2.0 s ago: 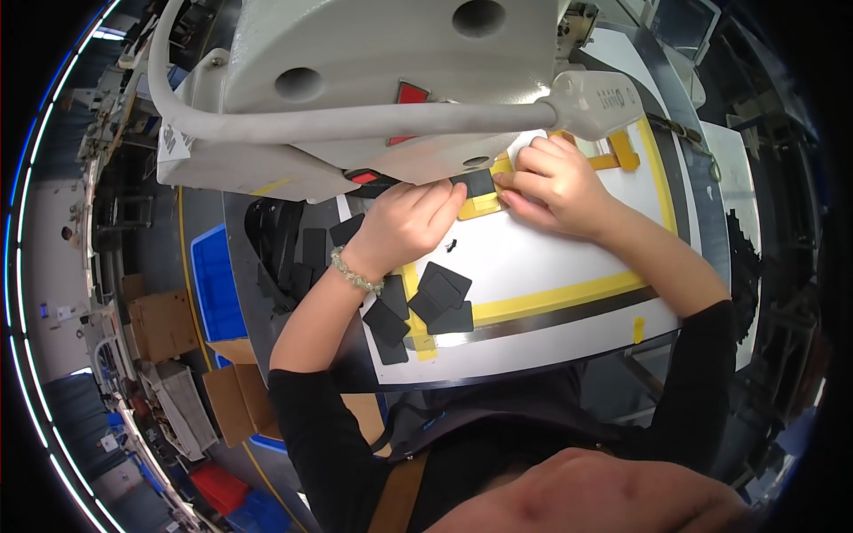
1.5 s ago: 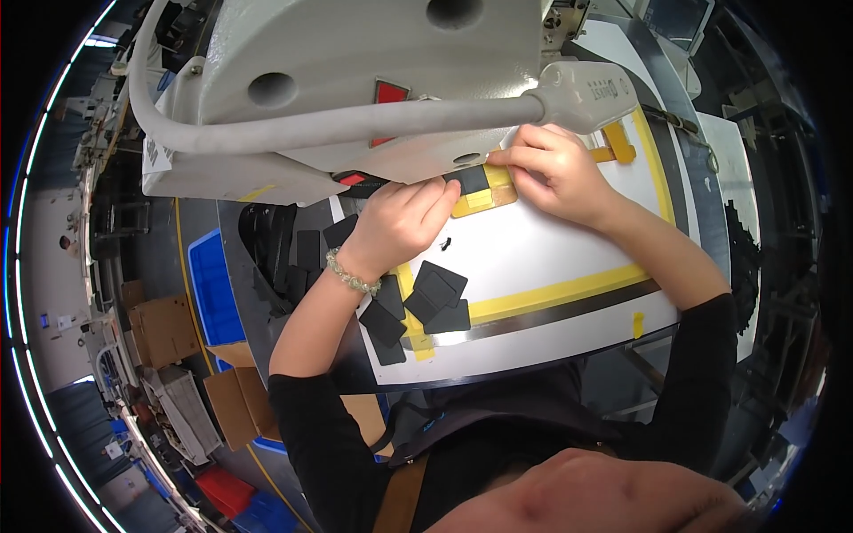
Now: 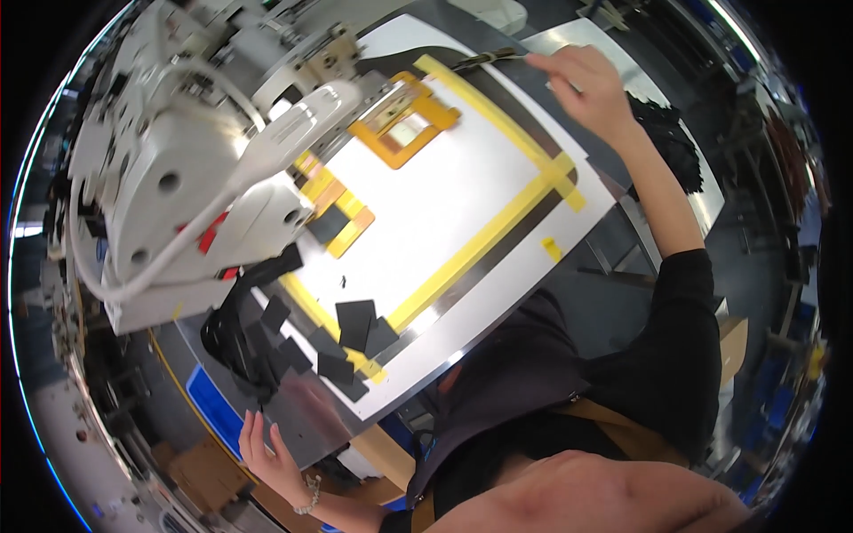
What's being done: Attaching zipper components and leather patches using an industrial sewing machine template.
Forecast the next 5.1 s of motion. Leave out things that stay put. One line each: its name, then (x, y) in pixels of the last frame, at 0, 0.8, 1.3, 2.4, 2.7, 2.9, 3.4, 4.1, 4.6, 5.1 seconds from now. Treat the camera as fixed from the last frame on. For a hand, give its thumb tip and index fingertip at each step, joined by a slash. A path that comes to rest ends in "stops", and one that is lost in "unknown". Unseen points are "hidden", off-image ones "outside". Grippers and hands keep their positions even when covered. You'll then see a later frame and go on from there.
black zipper strip: hidden hidden hidden hidden hidden (695, 175) (644, 176) (434, 317) (437, 286) (435, 225)
left hand: (272, 428)/(258, 417) (370, 310)/(370, 288) (365, 310)/(365, 288) (356, 314)/(356, 294) (361, 315)/(360, 295) (363, 314)/(363, 294) (443, 313)/(408, 237) (376, 285)/(367, 237) (345, 270)/(346, 237) (364, 293)/(369, 277)
right hand: (559, 78)/(538, 67) (629, 176)/(628, 172) (630, 177)/(628, 174) (675, 169)/(677, 171) (693, 165)/(695, 167) (707, 165)/(709, 165) (654, 157)/(649, 143) (480, 342)/(471, 328) (521, 283)/(504, 291) (533, 183)/(503, 164)

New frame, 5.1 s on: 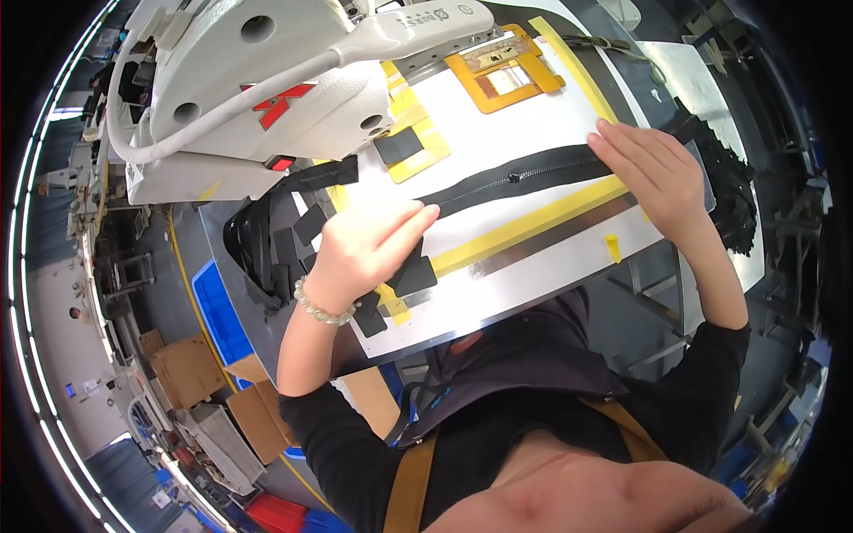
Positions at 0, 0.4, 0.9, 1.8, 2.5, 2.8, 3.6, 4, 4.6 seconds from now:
black zipper strip: (513, 179) (498, 181) (496, 166) (508, 153) (511, 144) (490, 93) hidden hidden hidden
left hand: (416, 226)/(428, 211) (427, 226)/(440, 217) (430, 212)/(439, 206) (423, 211)/(429, 201) (421, 204)/(429, 194) (425, 167)/(434, 154) (415, 173)/(423, 153) (436, 178)/(433, 160) (439, 182)/(432, 156)
right hand: (617, 173)/(596, 143) (581, 183)/(561, 132) (514, 197)/(505, 156) (561, 157)/(555, 137) (552, 148)/(561, 130) (544, 86)/(552, 71) (477, 133)/(446, 126) (479, 134)/(455, 131) (475, 124)/(442, 123)

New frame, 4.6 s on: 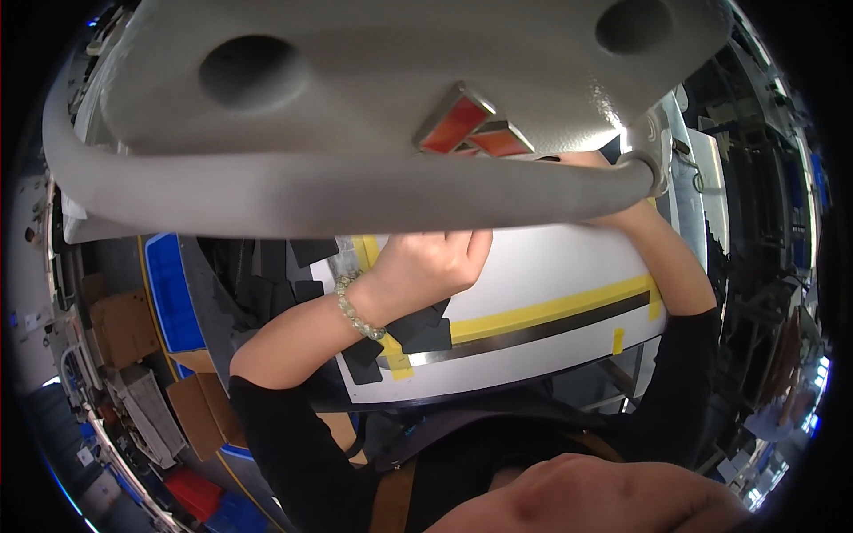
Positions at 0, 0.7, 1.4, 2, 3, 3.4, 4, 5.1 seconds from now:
black zipper strip: hidden (506, 185) (558, 183) (558, 183) (512, 184) (515, 184) stops
left hand: (477, 233)/(480, 204) (475, 231)/(479, 206) (476, 251)/(492, 235) (478, 270)/(498, 257) (493, 254)/(494, 231) (494, 252)/(495, 229) unknown
right hand: (536, 185)/(506, 174) (539, 184)/(509, 174) (489, 110)/(478, 92) (479, 101)/(478, 86) (536, 181)/(514, 164) (537, 180)/(517, 169) stops

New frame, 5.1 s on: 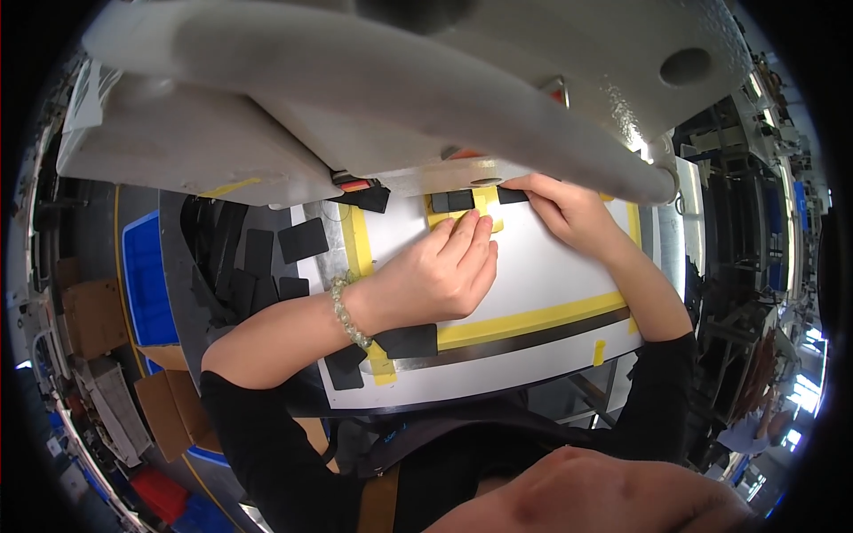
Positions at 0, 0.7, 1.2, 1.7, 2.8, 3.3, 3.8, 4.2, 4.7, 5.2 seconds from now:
black zipper strip: (516, 195) (514, 196) (457, 202) (512, 196) hidden hidden hidden hidden hidden hidden
right hand: (532, 196)/(510, 183) (533, 196)/(514, 182) (533, 197)/(526, 186) (537, 195)/(524, 186) (522, 231)/(503, 209) (527, 222)/(514, 209) (359, 150)/(339, 135) (528, 168)/(512, 149) (527, 205)/(509, 191) (515, 240)/(496, 231)

